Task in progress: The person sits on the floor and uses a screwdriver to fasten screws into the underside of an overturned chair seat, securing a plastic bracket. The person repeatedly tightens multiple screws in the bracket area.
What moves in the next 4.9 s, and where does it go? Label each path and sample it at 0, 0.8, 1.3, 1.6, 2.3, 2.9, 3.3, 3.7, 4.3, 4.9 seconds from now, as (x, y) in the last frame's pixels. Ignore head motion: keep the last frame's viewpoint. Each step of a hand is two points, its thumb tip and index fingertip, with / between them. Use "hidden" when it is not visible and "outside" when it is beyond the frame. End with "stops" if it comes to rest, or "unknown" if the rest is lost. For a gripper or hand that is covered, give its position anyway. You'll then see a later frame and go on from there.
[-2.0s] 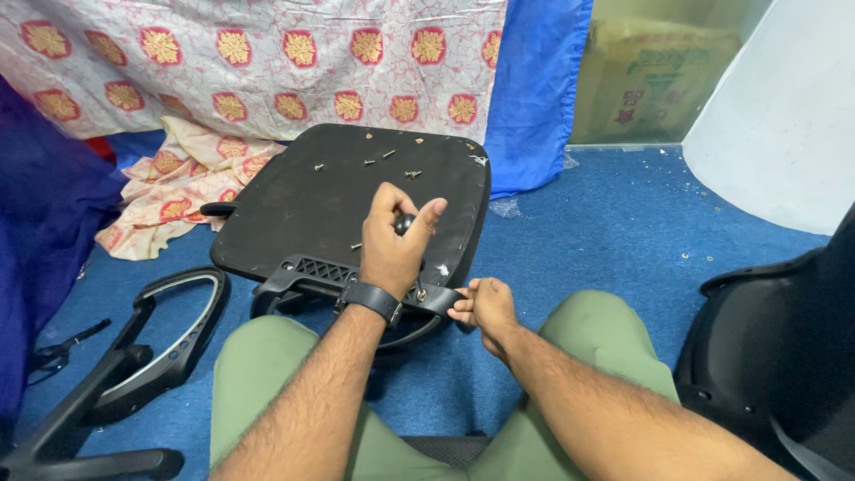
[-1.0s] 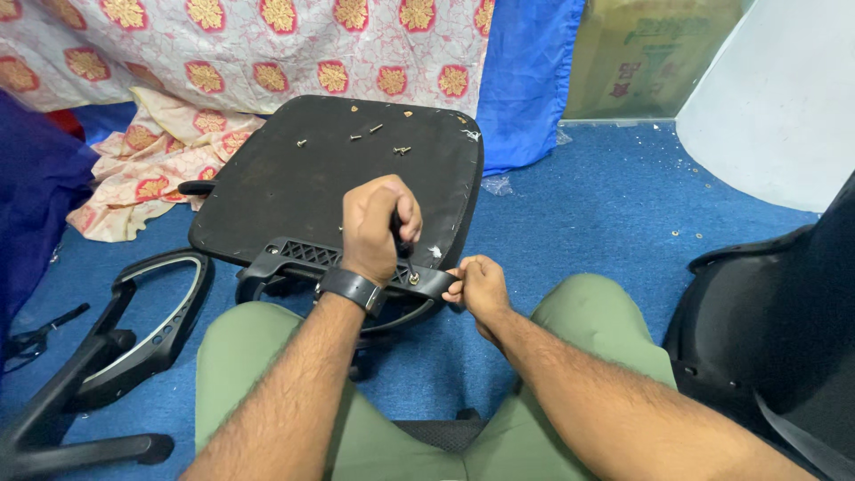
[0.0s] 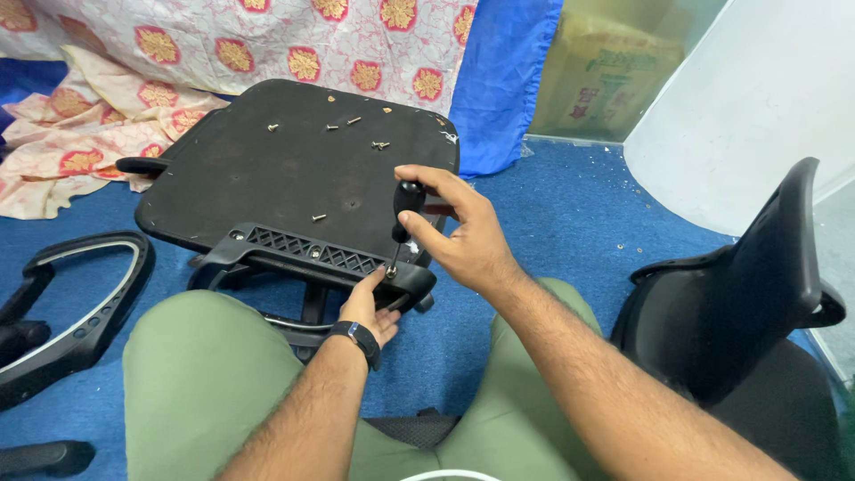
black-handled screwdriver: (403, 219) (414, 206) (413, 210) (410, 215) (431, 211) (424, 207) (418, 212) (423, 208) (430, 217) (426, 208)
left hand: (380, 269)/(377, 301) (395, 269)/(387, 283) (393, 268)/(383, 280) (394, 269)/(379, 280) (397, 271)/(384, 279) (394, 264)/(382, 279) (392, 261)/(386, 280) (394, 259)/(385, 276) (387, 253)/(383, 277) (394, 257)/(386, 278)
right hand: (406, 219)/(401, 170) (396, 204)/(426, 166) (410, 202)/(420, 176) (394, 201)/(423, 186) (431, 205)/(455, 182) (436, 195)/(442, 165) (416, 203)/(437, 176) (428, 196)/(439, 163) (419, 202)/(461, 184) (420, 189)/(457, 174)

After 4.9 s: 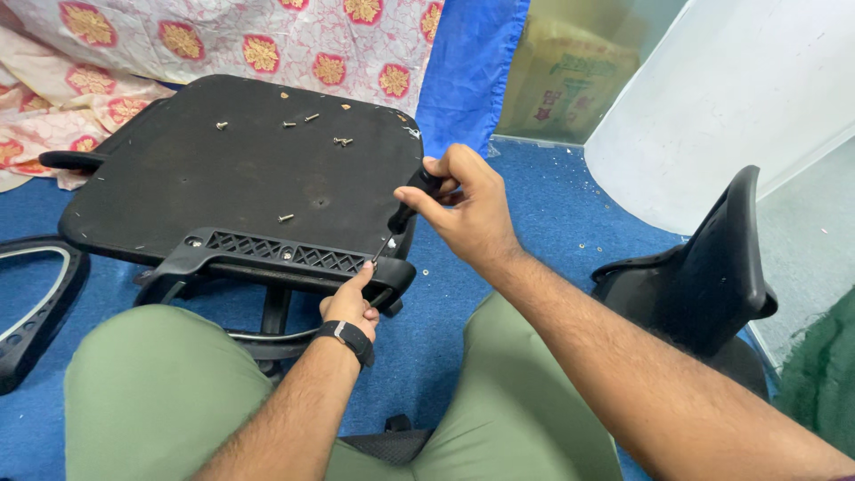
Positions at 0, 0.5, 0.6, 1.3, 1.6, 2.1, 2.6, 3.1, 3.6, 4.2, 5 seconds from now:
black-handled screwdriver: (406, 212) (392, 208) (394, 209) (395, 211) (402, 216) (400, 210) (404, 203) (391, 227) (392, 223) (398, 222) (404, 214)
black chair seat: (251, 170) (254, 170) (253, 169) (256, 171) (256, 170) (254, 173) (255, 173) (245, 166) (244, 169) (246, 166) (234, 170)
silver screw: (373, 265) (374, 262) (373, 262) (376, 264) (375, 264) (374, 265) (376, 262) (371, 260) (369, 263) (378, 252) (378, 247)
left hand: (368, 262)/(360, 284) (369, 261)/(361, 282) (368, 261)/(361, 281) (372, 262)/(361, 285) (368, 260)/(359, 283) (370, 262)/(359, 286) (369, 261)/(358, 286) (356, 251)/(351, 260) (365, 259)/(355, 272) (372, 257)/(367, 262) (375, 254)/(369, 265)
right hand: (400, 192)/(438, 178) (396, 190)/(408, 164) (388, 192)/(413, 172) (391, 195)/(407, 168) (381, 193)/(421, 184) (410, 191)/(419, 173) (396, 178)/(427, 159) (403, 234)/(401, 222) (399, 214)/(415, 211) (421, 226)/(399, 221) (425, 227)/(417, 211)

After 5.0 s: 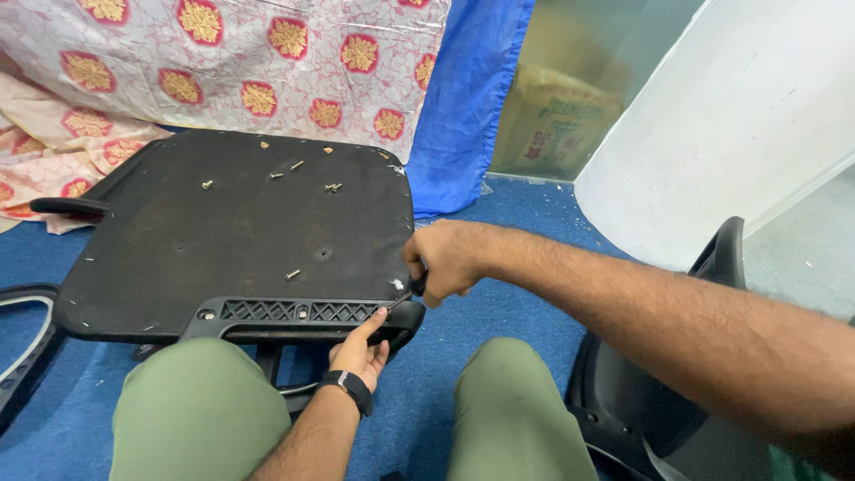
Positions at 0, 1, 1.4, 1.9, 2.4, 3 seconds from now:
black-handled screwdriver: (417, 286) (406, 298) (407, 293) (424, 299) (474, 266) (435, 251)
black chair seat: (246, 232) (247, 233) (246, 230) (246, 231) (259, 230) (276, 230)
right hand: (437, 299)/(429, 282) (442, 303)/(428, 297) (423, 282)/(422, 281) (446, 309)/(431, 289) (438, 253)/(455, 270) (408, 236)/(415, 268)

